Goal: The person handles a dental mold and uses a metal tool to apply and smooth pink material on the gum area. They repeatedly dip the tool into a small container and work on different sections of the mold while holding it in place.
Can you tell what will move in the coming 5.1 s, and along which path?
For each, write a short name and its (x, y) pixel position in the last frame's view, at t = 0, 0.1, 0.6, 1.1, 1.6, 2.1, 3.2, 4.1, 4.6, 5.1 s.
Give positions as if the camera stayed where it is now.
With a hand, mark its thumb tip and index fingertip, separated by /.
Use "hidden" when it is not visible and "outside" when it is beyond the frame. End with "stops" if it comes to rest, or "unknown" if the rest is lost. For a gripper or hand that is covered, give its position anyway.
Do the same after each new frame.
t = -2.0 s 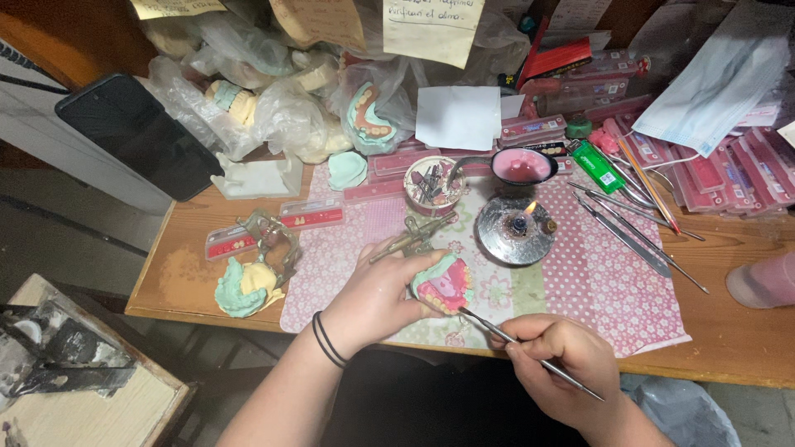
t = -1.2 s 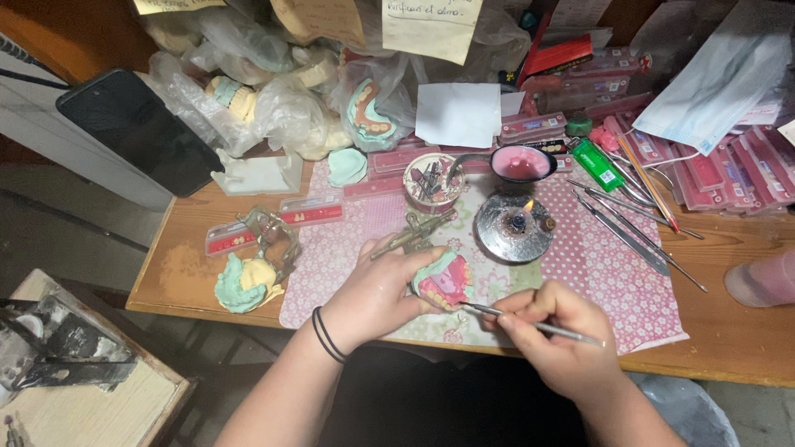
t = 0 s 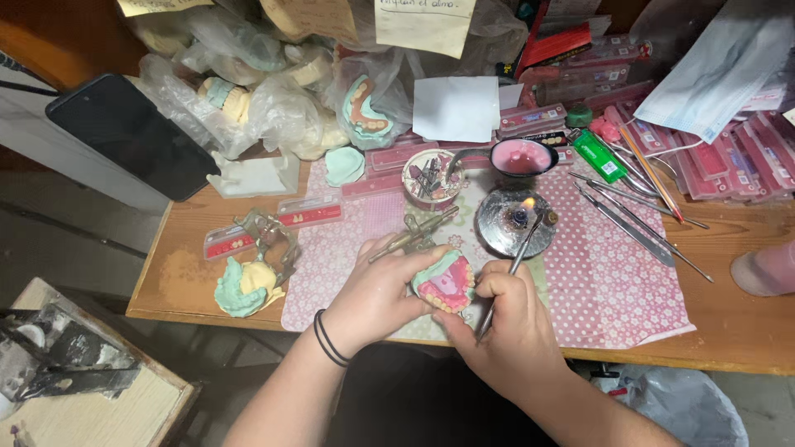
green dental mold with pink wax on a brass articulator: (442, 283) (442, 283) (441, 283) (442, 284) (442, 284) (442, 282) (441, 281) (440, 282) (426, 266) (431, 270)
metal wax spatula: (509, 273) (510, 273) (510, 272) (510, 271) (509, 271) (506, 300) (500, 296) (508, 288) (532, 274) (524, 280)
left hand: (436, 308)/(449, 249) (434, 307)/(448, 250) (438, 307)/(451, 249) (437, 305)/(452, 252) (438, 307)/(451, 253) (433, 309)/(445, 251) (441, 313)/(445, 249) (442, 309)/(445, 250) (437, 286)/(426, 229) (431, 288)/(418, 227)
right hand: (441, 313)/(483, 297) (441, 313)/(482, 296) (453, 315)/(484, 292) (451, 318)/(486, 292) (452, 319)/(484, 289) (448, 336)/(485, 314) (445, 316)/(474, 334) (452, 321)/(480, 312) (451, 321)/(502, 291) (452, 307)/(497, 303)

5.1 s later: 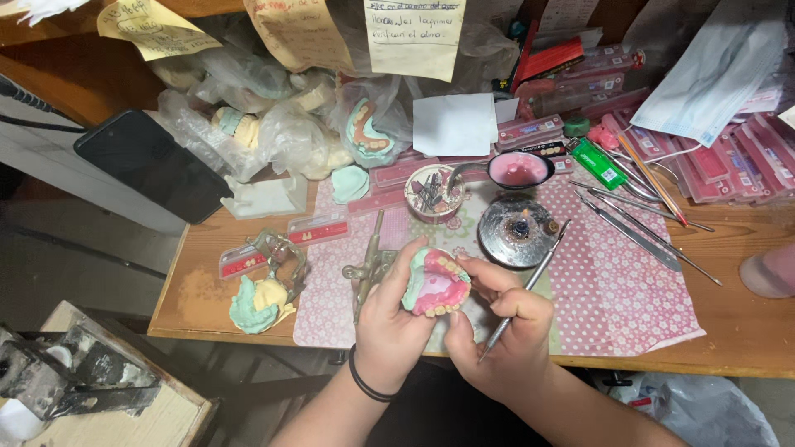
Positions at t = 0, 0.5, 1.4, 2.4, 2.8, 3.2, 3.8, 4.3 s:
green dental mold with pink wax on a brass articulator: (436, 283) (436, 283) (436, 282) (445, 298) (441, 294) stops
metal wax spatula: (525, 291) (526, 288) (521, 288) (585, 266) (557, 342) (541, 351) (534, 354) (527, 340)
left hand: (436, 300)/(421, 241) (441, 301)/(421, 242) (440, 301)/(422, 243) (453, 328)/(448, 266) (442, 323)/(448, 262) (446, 320)/(446, 262) stops
right hand: (456, 319)/(499, 314) (456, 317)/(497, 315) (459, 313)/(494, 307) (581, 266)/(568, 239) (541, 335)/(522, 326) (524, 339)/(507, 338) (515, 344)/(492, 338) (503, 334)/(485, 327)

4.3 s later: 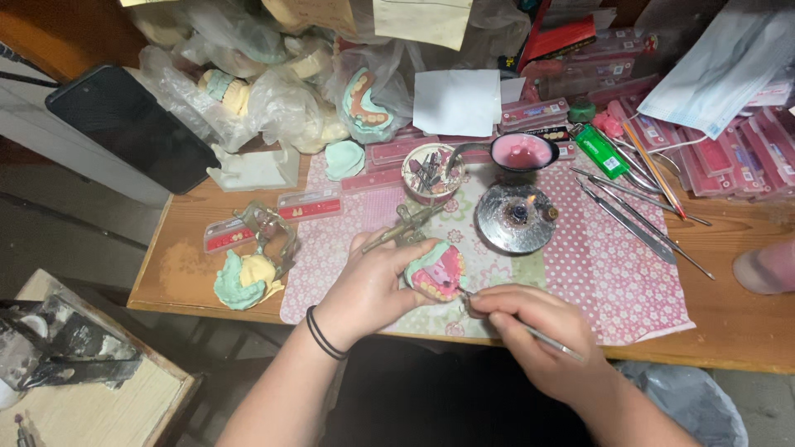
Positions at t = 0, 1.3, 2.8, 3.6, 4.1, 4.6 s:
metal wax spatula: (518, 323) (531, 328) (518, 333) (534, 326) (508, 340) (500, 341)
right hand: (494, 316)/(476, 308) (513, 318)/(491, 317) (501, 322)/(483, 316) (508, 310)/(497, 315) (493, 333)/(478, 321) (487, 334)/(470, 321)

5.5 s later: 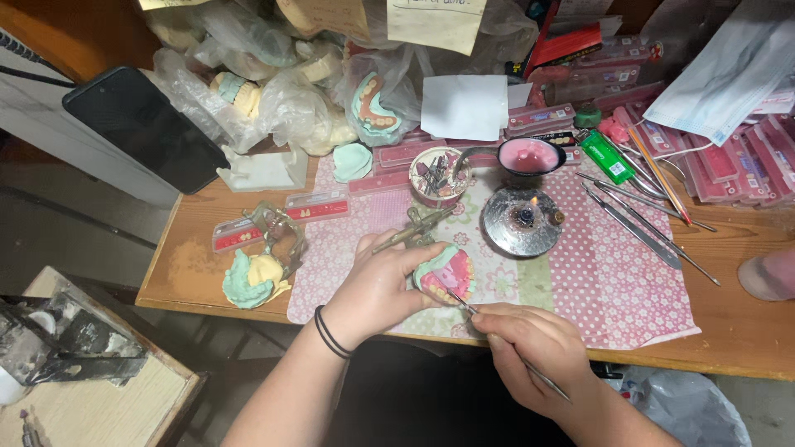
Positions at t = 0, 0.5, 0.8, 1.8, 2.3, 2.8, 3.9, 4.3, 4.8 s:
green dental mold with pink wax on a brass articulator: (443, 276) (444, 276) (445, 277) (442, 274) (443, 275) (444, 276) (433, 254) (443, 234) (434, 239)
metal wax spatula: (509, 345) (510, 344) (516, 339) (497, 303) (649, 179) (597, 143) (620, 242) stops
left hand: (447, 307)/(448, 247) (447, 308)/(446, 246) (447, 308)/(447, 247) (445, 304)/(447, 245) (444, 305)/(446, 246) (448, 309)/(445, 247) (443, 283)/(438, 206) (452, 267)/(445, 191) (446, 271)/(427, 200)
right hand: (494, 333)/(477, 324) (495, 330)/(477, 322) (497, 327)/(482, 317) (471, 298)/(479, 303) (583, 182)/(639, 178) (553, 140)/(585, 145) (610, 223)/(579, 213) (609, 229)/(592, 224) (615, 222)/(596, 224)

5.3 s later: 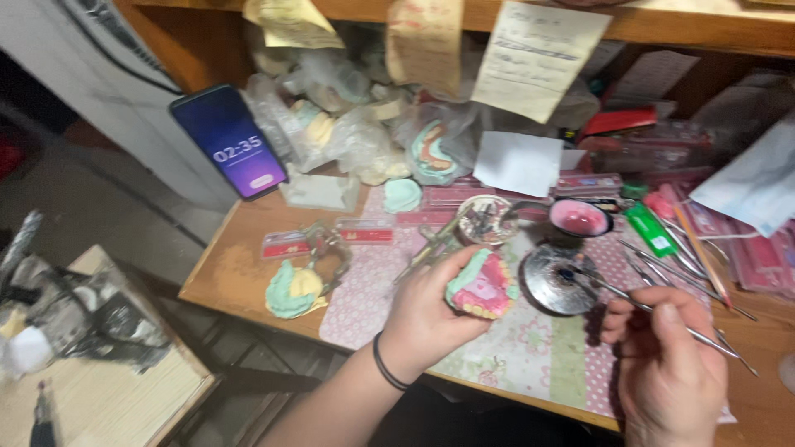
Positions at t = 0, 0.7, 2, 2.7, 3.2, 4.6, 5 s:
metal wax spatula: (665, 319) (658, 315) (658, 314) (658, 312) (651, 359) (596, 359) (599, 357)
left hand: (487, 317)/(485, 250) (495, 317)/(491, 253) (494, 316)/(490, 251) (498, 322)/(495, 252) (495, 323)/(495, 256) (489, 326)/(499, 257) (493, 324)/(501, 256)
right hand: (660, 307)/(641, 297) (667, 307)/(641, 298) (670, 305)/(642, 298) (674, 306)/(644, 298) (644, 360)/(606, 338) (606, 365)/(572, 350) (609, 361)/(575, 349)

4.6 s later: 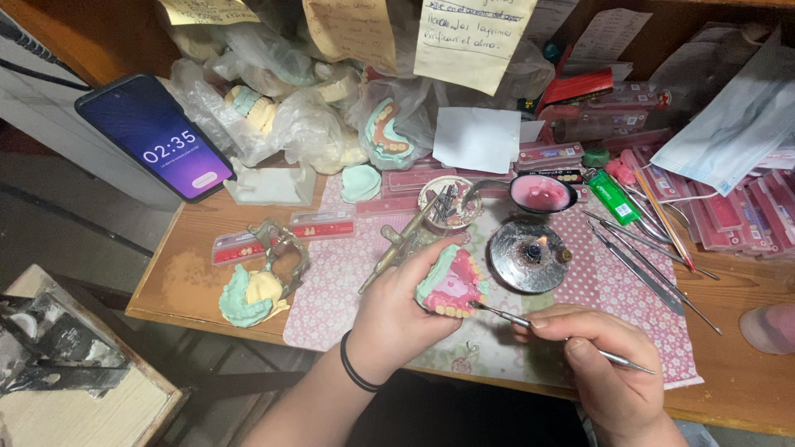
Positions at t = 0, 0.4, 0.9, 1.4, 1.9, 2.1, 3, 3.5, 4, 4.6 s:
metal wax spatula: (564, 338) (567, 335) (570, 337) (565, 338) (637, 240) (631, 237) (569, 309) (569, 319) (568, 331) (556, 339)
right hand: (573, 344)/(540, 330) (576, 340)/(543, 329) (576, 341)/(546, 327) (574, 347)/(541, 334) (644, 231)/(622, 225) (641, 224)/(612, 221) (589, 311)/(564, 300) (585, 332)/(560, 316) (582, 343)/(559, 327) (568, 353)/(540, 329)

